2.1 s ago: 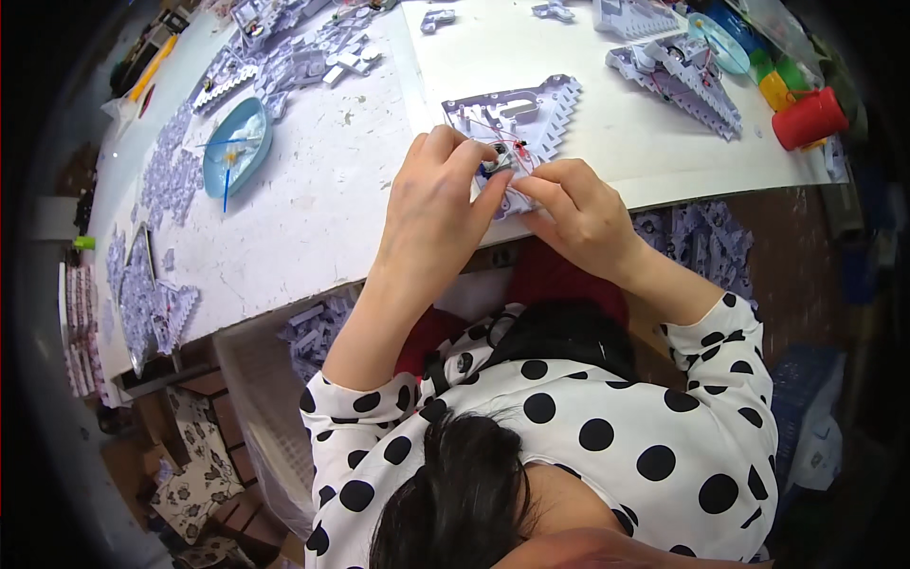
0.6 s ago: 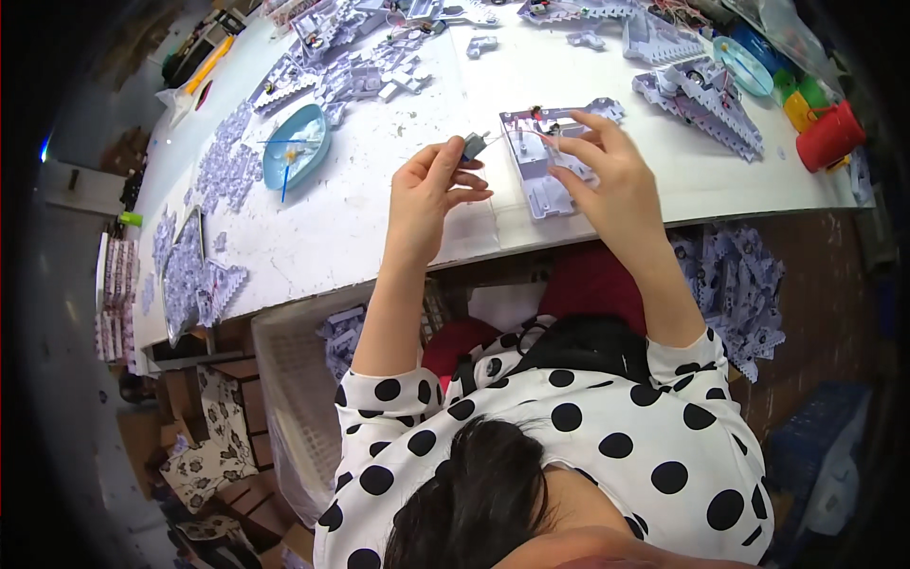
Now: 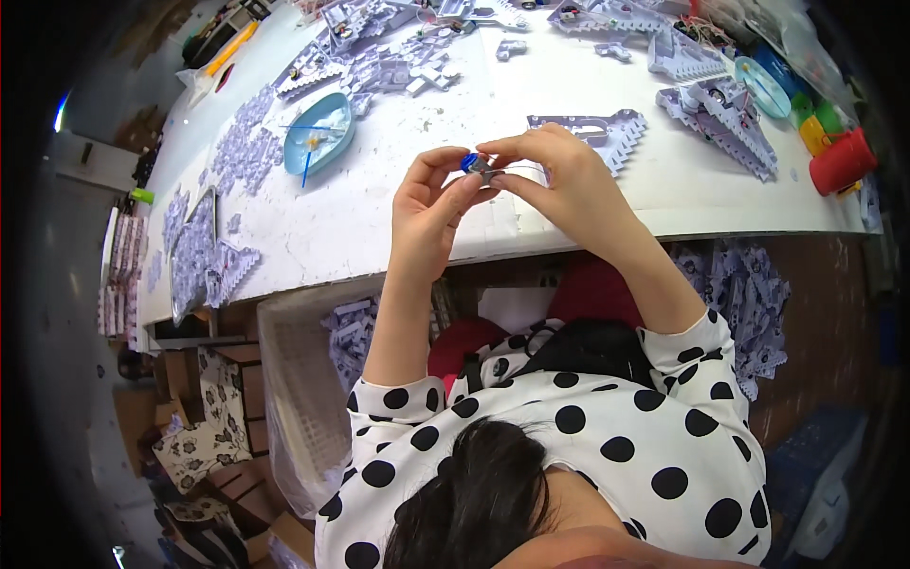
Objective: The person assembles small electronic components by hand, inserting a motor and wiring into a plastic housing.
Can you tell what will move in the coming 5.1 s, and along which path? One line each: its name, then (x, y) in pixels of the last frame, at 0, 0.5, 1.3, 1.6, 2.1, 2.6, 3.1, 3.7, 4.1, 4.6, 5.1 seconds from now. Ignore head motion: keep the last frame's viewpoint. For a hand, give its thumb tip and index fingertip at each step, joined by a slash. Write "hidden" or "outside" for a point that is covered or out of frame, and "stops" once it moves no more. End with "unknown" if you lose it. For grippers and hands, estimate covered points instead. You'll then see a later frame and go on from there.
lavender triangular toothed housing: (597, 137) (597, 137) (597, 137) (597, 137) (597, 137) (604, 111) stops
small grey motor with wires: (475, 165) (467, 179) (486, 205) (490, 206) (501, 213) (567, 159) (534, 168) (542, 173) (541, 173) stops
small lavender gearbox cover with shaft: hidden hidden hidden hidden (509, 47) (513, 75) (419, 127) stops
left hand: (474, 180)/(462, 147) (466, 189)/(460, 166) (472, 206)/(474, 199) (477, 209)/(478, 202) (468, 78)/(461, 66) (503, 78)/(504, 63) (456, 181)/(465, 144) (326, 101)/(325, 90) (254, 165)/(251, 154) (281, 165)/(276, 154) (326, 239)/(319, 210)
right hand: (507, 180)/(483, 147) (497, 205)/(498, 183) (494, 221)/(480, 194) (499, 218)/(483, 192) (517, 221)/(509, 206) (580, 170)/(577, 152) (546, 182)/(543, 162) (557, 190)/(553, 166) (557, 188)/(551, 164) (555, 188)/(549, 165) (552, 194)/(547, 172)

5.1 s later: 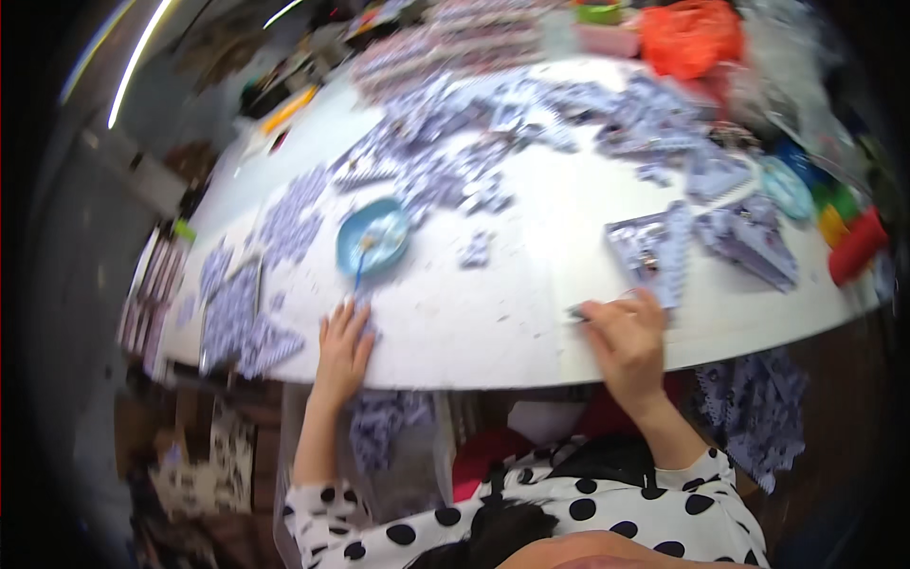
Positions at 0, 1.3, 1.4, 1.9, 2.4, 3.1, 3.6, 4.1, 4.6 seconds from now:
small grey motor with wires: (580, 313) (575, 306) (579, 308) (586, 311) (562, 328) stops
small lavender gearbox base with gears: hidden (464, 329) (473, 331) (539, 333) (547, 344) stops
left hand: (370, 338)/(365, 309) (459, 346)/(459, 305) (466, 348)/(474, 316) (539, 355)/(536, 313) (548, 361)/(534, 317) (547, 362)/(537, 322) (548, 362)/(538, 322) (542, 362)/(535, 321) (385, 297)/(381, 283)
right hand: (591, 326)/(589, 307) (587, 318)/(585, 299) (592, 318)/(588, 301) (599, 321)/(594, 301) (575, 335)/(568, 318) (582, 336)/(570, 323) (585, 335)/(566, 321) (574, 338)/(567, 326) (569, 333)/(568, 327)

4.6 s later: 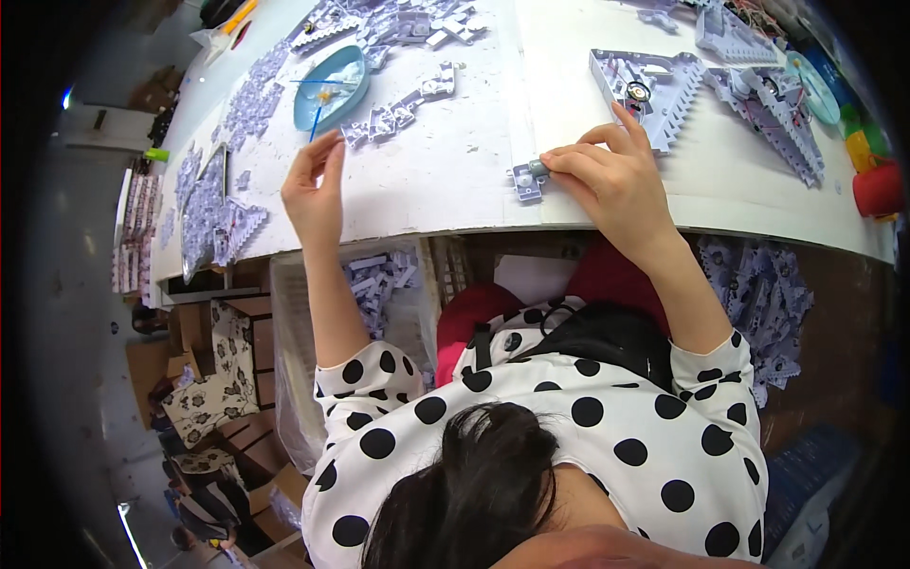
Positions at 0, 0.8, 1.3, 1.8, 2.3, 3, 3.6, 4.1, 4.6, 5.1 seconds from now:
small lavender gearbox base with gears: (526, 182) (523, 174) (514, 173) (519, 172) (503, 173) (515, 167) (540, 171) (546, 148) (540, 140) (535, 143)
small lavender gearbox cover: hidden hidden (461, 107) (457, 148) (500, 149) (525, 149) (534, 167) (540, 143) (536, 137) (530, 139)
left hand: (342, 146)/(337, 132) (463, 31)/(459, 13) (453, 115)/(468, 82) (462, 167)/(457, 138) (485, 190)/(485, 147) (494, 182)/(509, 139) (538, 195)/(538, 162) (534, 168)/(540, 135) (532, 157)/(534, 129) (529, 157)/(530, 127)
right hand: (555, 171)/(552, 163) (556, 173)/(553, 159) (545, 173)/(542, 156) (550, 171)/(543, 157) (542, 169)/(559, 155) (548, 165)/(565, 153) (559, 166)/(556, 143) (564, 160)/(557, 127) (559, 146)/(550, 123) (557, 149)/(549, 124)

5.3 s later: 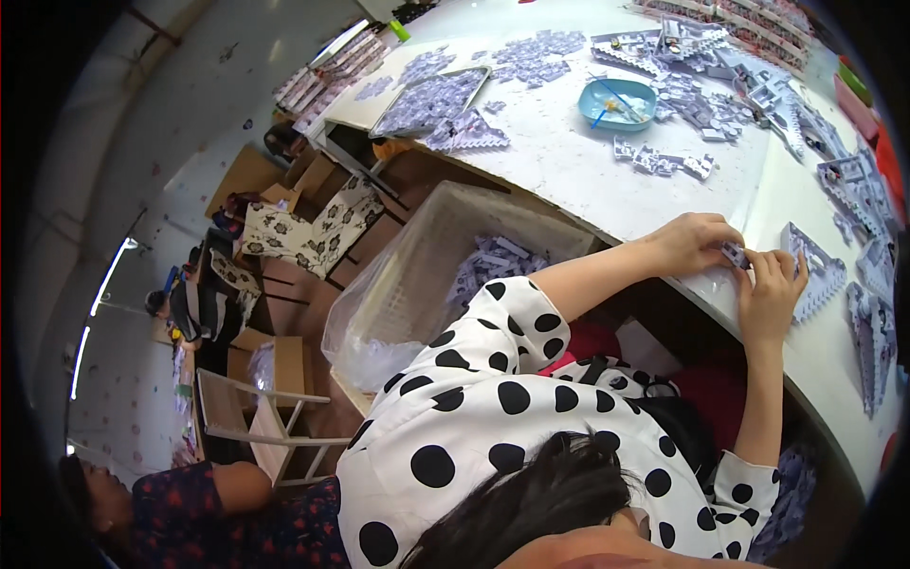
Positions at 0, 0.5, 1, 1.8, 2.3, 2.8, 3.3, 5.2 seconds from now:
lavender triangular toothed housing: (813, 267) (813, 267) (814, 291) (813, 254) (842, 259) (835, 256) (847, 276) (847, 276)
small lavender gearbox base with gears: (735, 257) (750, 255) (820, 252) hidden hidden hidden hidden hidden
small lavender gearbox cover: (734, 252) (752, 248) (821, 247) hidden hidden hidden hidden hidden
left hand: (725, 264)/(738, 246) (726, 252)/(750, 252) (804, 256)/(828, 242) (722, 238)/(735, 218) (719, 243)/(730, 224) (317, 361)/(281, 146) (214, 268)/(190, 178) (695, 233)/(700, 192)
right hand: (742, 271)/(748, 251) (752, 269)/(762, 256) (831, 297)/(851, 278) (787, 288)/(797, 250) (837, 300)/(845, 261) (819, 303)/(854, 274) (843, 315)/(875, 299) (772, 280)/(798, 241)

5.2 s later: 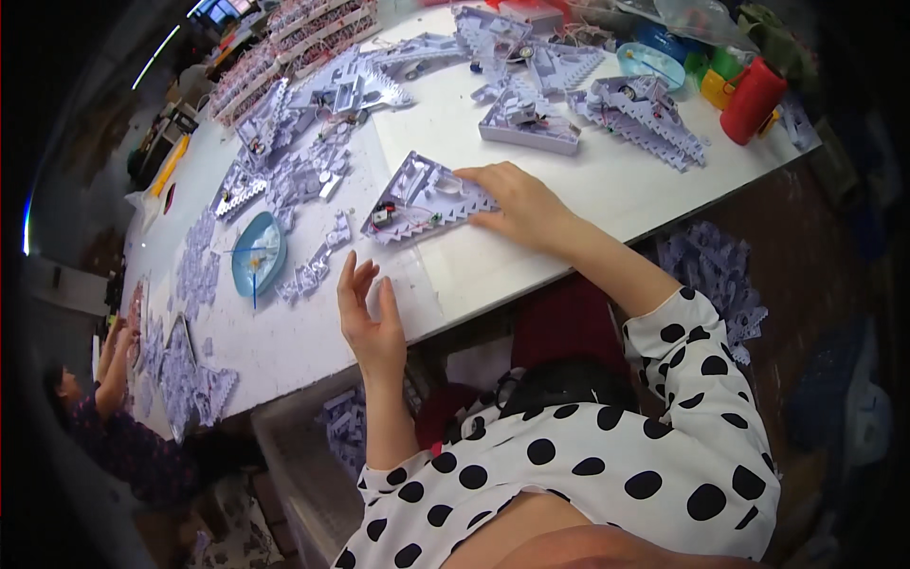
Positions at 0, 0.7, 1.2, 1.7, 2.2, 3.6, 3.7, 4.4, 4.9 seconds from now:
lavender triangular toothed housing: (424, 199) (424, 200) (429, 199) (431, 202) (422, 218) (433, 189) stops
small grey motor with wires: hidden hidden (382, 219) (393, 215) (374, 214) (375, 294) (380, 297) (390, 308) (408, 261)
left hand: (384, 283)/(353, 254) (388, 281)/(361, 253) (379, 232)/(370, 216) (397, 228)/(381, 214) (382, 218)/(377, 209) (358, 292)/(367, 282) (363, 296)/(372, 287) (376, 304)/(387, 299) (345, 228)/(337, 203)
right hand: (477, 219)/(460, 169) (481, 215)/(461, 168) (477, 217)/(453, 172) (483, 216)/(456, 171) (467, 228)/(442, 191) (394, 295)/(374, 277) (392, 303)/(372, 283) (405, 309)/(383, 294) (419, 269)/(409, 258)

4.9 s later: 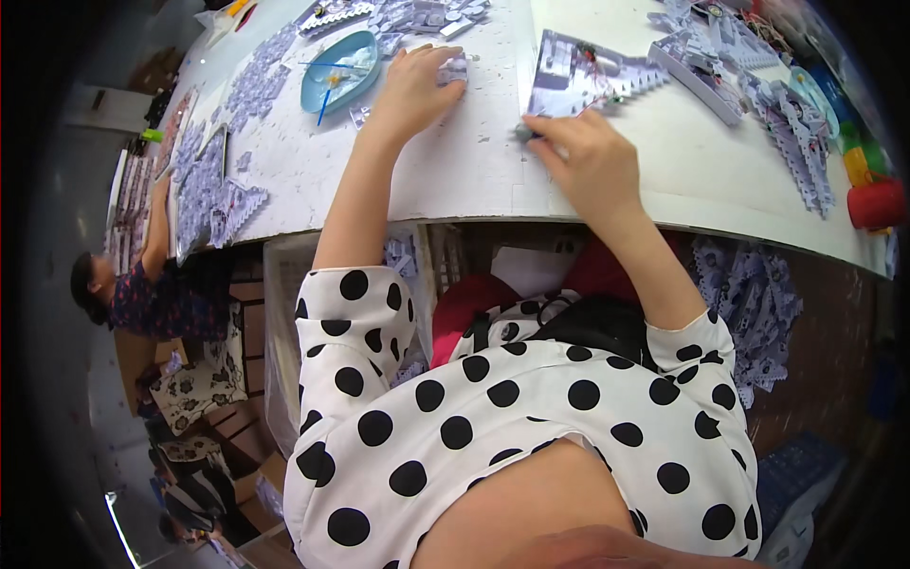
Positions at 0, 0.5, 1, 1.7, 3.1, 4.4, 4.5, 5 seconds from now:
small lavender gearbox cover with shaft: (452, 70) (475, 137) (449, 127) hidden (452, 126) stops
small grey motor with wires: (525, 132) (537, 128) (539, 139) (546, 118) (528, 150) stops
small lavender gearbox base with gears: hidden hidden hidden (498, 131) (514, 164) stops
blue-handled grease brush: (326, 102) (326, 102) (326, 102) (326, 102) (297, 87) (496, 157) (457, 127) (341, 75)
left hand: (458, 74)/(459, 46) (462, 151)/(484, 114) (438, 138)/(453, 102) (486, 151)/(499, 97) (280, 95)/(285, 86) (465, 137)/(471, 152) (404, 111)/(418, 116) (376, 101)/(364, 78)
right hand: (533, 146)/(527, 130) (546, 141)/(545, 117) (552, 149)/(549, 129) (558, 135)/(557, 112) (545, 160)/(539, 148) stops

